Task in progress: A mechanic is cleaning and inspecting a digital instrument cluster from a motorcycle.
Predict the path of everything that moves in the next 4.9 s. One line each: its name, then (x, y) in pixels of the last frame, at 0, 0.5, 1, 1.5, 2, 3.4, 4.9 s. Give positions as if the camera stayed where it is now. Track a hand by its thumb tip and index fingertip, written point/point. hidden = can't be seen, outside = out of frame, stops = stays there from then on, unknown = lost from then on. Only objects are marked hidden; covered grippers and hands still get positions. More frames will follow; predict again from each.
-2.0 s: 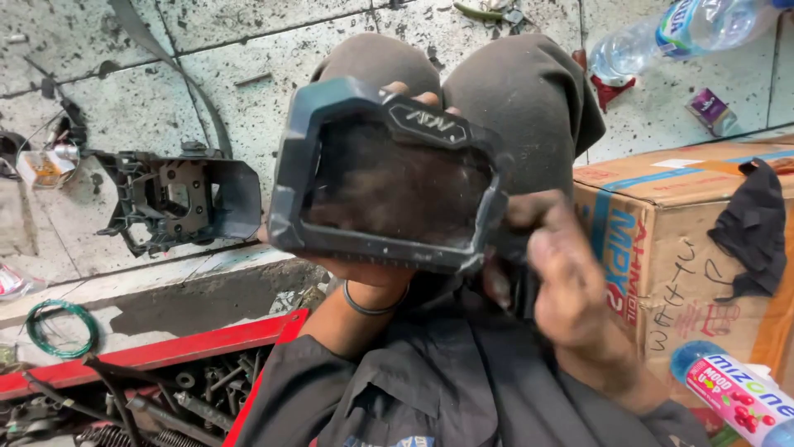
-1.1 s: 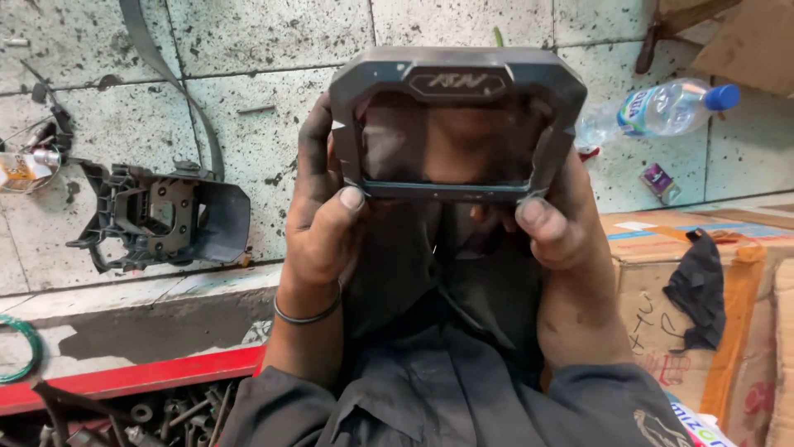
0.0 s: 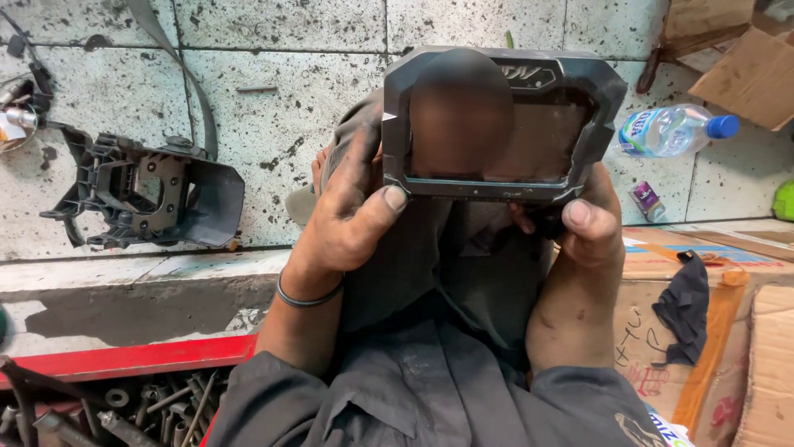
black digital instrument cluster: (499, 127) (506, 131) (499, 128) (498, 122) (498, 119) (524, 196) (521, 211)
left hand: (400, 190)/(393, 110) (414, 199)/(408, 103) (404, 195)/(418, 127) (404, 184)/(419, 127) (405, 190)/(408, 116) (446, 182)/(446, 151) (435, 209)/(417, 176)
right hand: (568, 208)/(534, 159) (567, 201)/(540, 186) (574, 192)/(535, 155) (590, 190)/(536, 176) (575, 188)/(544, 159) (647, 228)/(611, 164) (614, 234)/(603, 196)

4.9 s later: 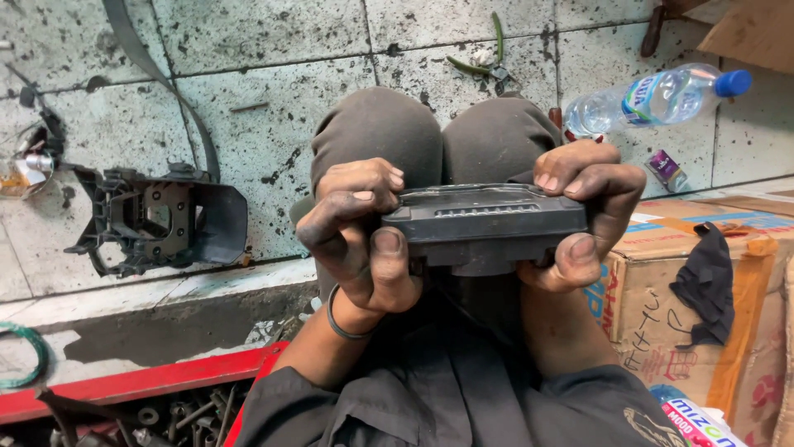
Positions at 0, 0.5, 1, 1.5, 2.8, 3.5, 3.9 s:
left hand: (389, 237)/(370, 205) (387, 234)/(376, 206) (378, 235)/(372, 217) (376, 231)/(370, 216) (369, 225)/(368, 212) stops

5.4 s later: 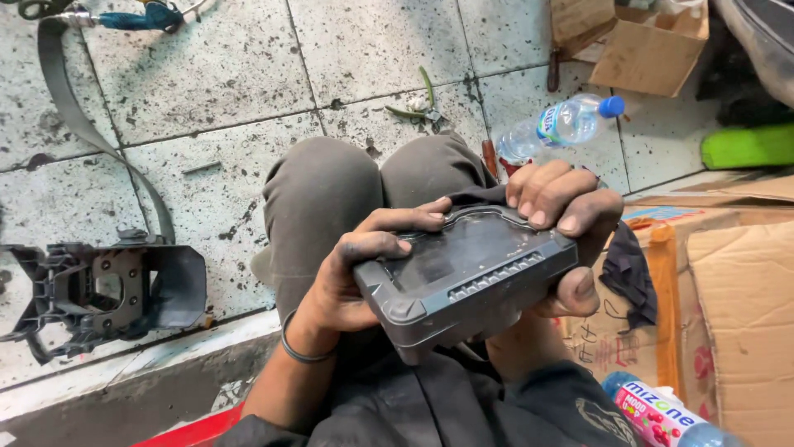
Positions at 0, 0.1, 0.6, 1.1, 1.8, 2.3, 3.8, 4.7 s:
black digital instrument cluster: (465, 278) (467, 279) (465, 277) (471, 283) (468, 276) (455, 229) stops
left hand: (408, 307)/(405, 254) (413, 305)/(405, 255) (406, 312)/(402, 253) (405, 318)/(404, 261) (404, 314)/(402, 254) (423, 272)/(413, 229) (420, 263)/(418, 225) (419, 263)/(413, 223)
right hand: (577, 274)/(566, 231) (577, 273)/(566, 231) (576, 274)/(562, 229) (581, 279)/(566, 236) (578, 271)/(566, 222) (447, 330)/(494, 249) (463, 308)/(495, 251) (454, 306)/(488, 250)

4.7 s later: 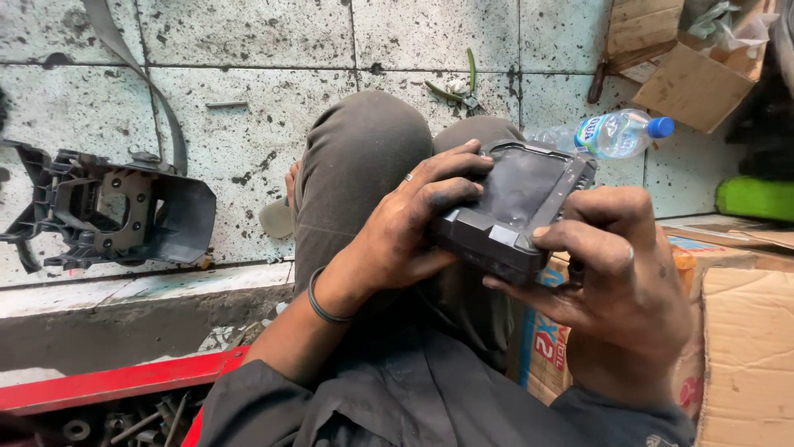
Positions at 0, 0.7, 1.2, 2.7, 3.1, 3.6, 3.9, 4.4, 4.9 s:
black digital instrument cluster: (515, 209) (506, 211) (492, 206) (478, 193) (480, 189) stops
left hand: (471, 238)/(477, 196) (476, 242)/(476, 190) (474, 237)/(467, 183) (473, 230)/(452, 173) stops
right hand: (491, 289)/(550, 237) (480, 274)/(544, 206) (478, 253)/(531, 188) (476, 220)/(520, 174) (472, 221)/(520, 170) (477, 224)/(521, 170) stops

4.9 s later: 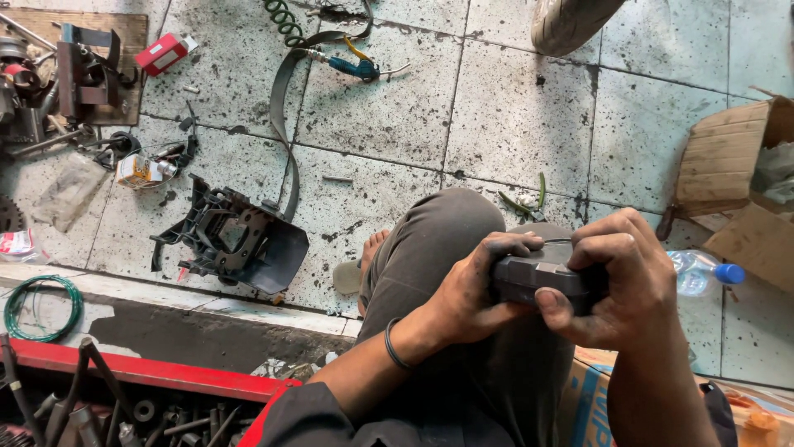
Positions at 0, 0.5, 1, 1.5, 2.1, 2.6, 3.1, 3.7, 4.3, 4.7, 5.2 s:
right hand: (542, 290)/(580, 261) (545, 288)/(581, 262) (545, 288)/(581, 262) (548, 291)/(582, 267) (546, 286)/(579, 259) (550, 288)/(580, 258) (514, 292)/(575, 247) (517, 304)/(576, 260) (522, 317)/(564, 288) (517, 307)/(559, 274) (571, 342)/(636, 267)

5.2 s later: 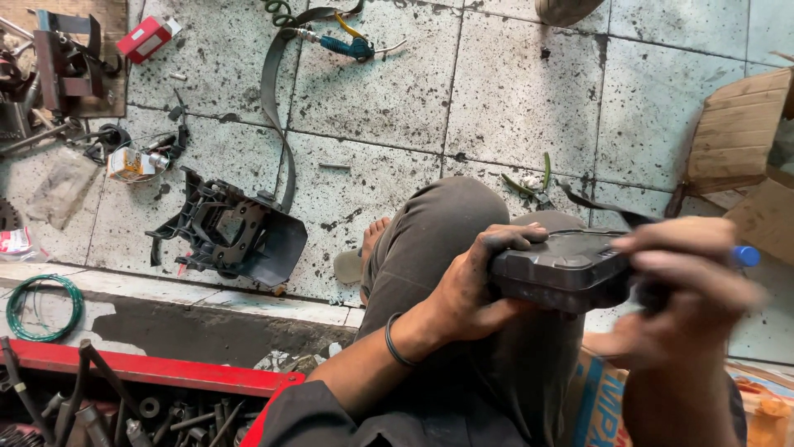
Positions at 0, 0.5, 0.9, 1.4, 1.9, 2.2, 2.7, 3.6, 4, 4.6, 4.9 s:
black digital instrument cluster: (561, 266) (538, 223) (547, 222) (501, 229) (498, 228) (504, 226) (505, 228) (502, 228) (485, 222) (493, 223) (493, 224)
black wiping cloth: (651, 294) (579, 318) (587, 315) (569, 276) (565, 278) (569, 278) (568, 277) (569, 276) (557, 270) stops
left hand: (540, 299)/(524, 246) (519, 287)/(498, 249) (524, 283)/(519, 248) (459, 227)/(444, 178) (451, 228)/(432, 174) (466, 230)/(446, 173) (471, 233)/(448, 172) (453, 232)/(433, 174) (447, 235)/(420, 179) (457, 231)/(434, 174) (456, 230)/(433, 174)
right hand: (578, 342)/(649, 263) (595, 279)/(598, 189) (602, 280)/(588, 182) (551, 304)/(559, 198) (540, 306)/(551, 204) (541, 313)/(550, 212) (546, 306)/(551, 212) (546, 307)/(551, 207) (532, 297)/(522, 243) (537, 290)/(524, 243) (535, 290)/(523, 247)

